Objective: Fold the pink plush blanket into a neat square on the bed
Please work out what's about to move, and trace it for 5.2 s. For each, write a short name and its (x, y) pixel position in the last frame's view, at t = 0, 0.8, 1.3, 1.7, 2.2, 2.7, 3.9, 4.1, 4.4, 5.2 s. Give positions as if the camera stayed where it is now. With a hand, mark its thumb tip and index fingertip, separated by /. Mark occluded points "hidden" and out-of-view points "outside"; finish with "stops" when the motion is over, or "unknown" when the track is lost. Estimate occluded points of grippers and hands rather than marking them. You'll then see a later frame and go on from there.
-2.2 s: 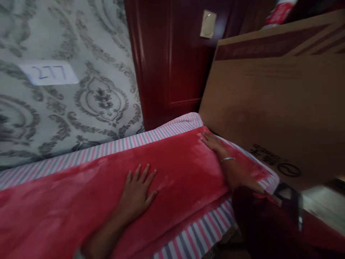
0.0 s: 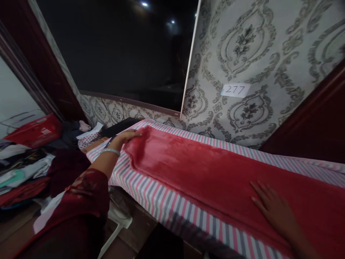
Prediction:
pink plush blanket: hidden (283, 202) (271, 197) (272, 201) (263, 193) (269, 196) (261, 193) stops
right hand: (254, 198)/(251, 183) (251, 193)/(248, 180) (251, 190)/(249, 179) (210, 157)/(212, 152) (208, 145)/(212, 138) (213, 149)/(216, 143) (200, 148)/(204, 143) (193, 156)/(198, 147) (193, 160)/(199, 151) (193, 159)/(199, 151)

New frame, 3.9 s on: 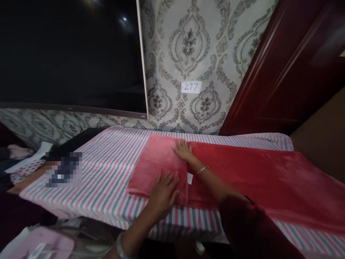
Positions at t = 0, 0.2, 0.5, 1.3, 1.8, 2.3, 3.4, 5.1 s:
pink plush blanket: (226, 175) (226, 175) (226, 175) (226, 175) (226, 175) (213, 170) (179, 169) (161, 156)
left hand: (175, 189)/(179, 178) (158, 178)/(158, 164) (157, 174)/(157, 164) (163, 145)/(160, 139) (142, 161)/(139, 158) (138, 177)/(132, 167) (95, 164)/(97, 160) (188, 173)/(189, 165)
right hand: (172, 148)/(175, 142) (166, 158)/(170, 148) (167, 162)/(172, 151) (167, 161)/(171, 151) (172, 154)/(173, 148) (169, 144)/(168, 137) (149, 131)/(149, 124) (317, 197)/(324, 200)

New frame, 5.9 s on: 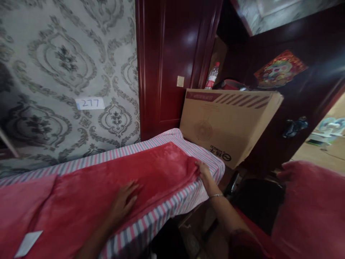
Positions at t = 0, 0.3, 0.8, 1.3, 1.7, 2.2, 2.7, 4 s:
pink plush blanket: (76, 208) (73, 212) (63, 219) (63, 220) (62, 220) (61, 218) (60, 220) (69, 216)
left hand: (135, 195)/(139, 185) (115, 184)/(122, 178) (118, 180)/(117, 176) (129, 166)/(128, 154) (109, 176)/(107, 168) (105, 167)/(106, 157) (105, 169)/(105, 164) (115, 194)/(118, 187)

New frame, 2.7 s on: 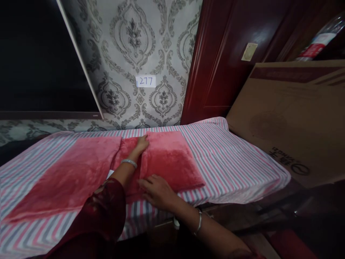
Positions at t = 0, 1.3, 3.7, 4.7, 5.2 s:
left hand: (150, 139)/(151, 135) (160, 161)/(162, 157) (113, 189)/(111, 186) (112, 189)/(101, 180) (124, 199)/(118, 184)
right hand: (145, 190)/(139, 181) (179, 149)/(178, 142) (115, 152)/(118, 141) unknown

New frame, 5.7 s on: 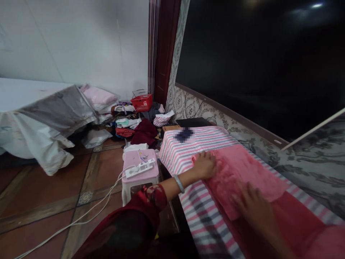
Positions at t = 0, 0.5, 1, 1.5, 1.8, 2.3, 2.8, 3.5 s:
pink plush blanket: (280, 219) (304, 241) (315, 253) outside outside outside outside outside
left hand: (218, 168)/(216, 161) (209, 156)/(202, 156) (239, 157)/(229, 152) (327, 216)/(323, 202) outside (309, 234)/(298, 215) (324, 251)/(304, 223) outside/(319, 253)

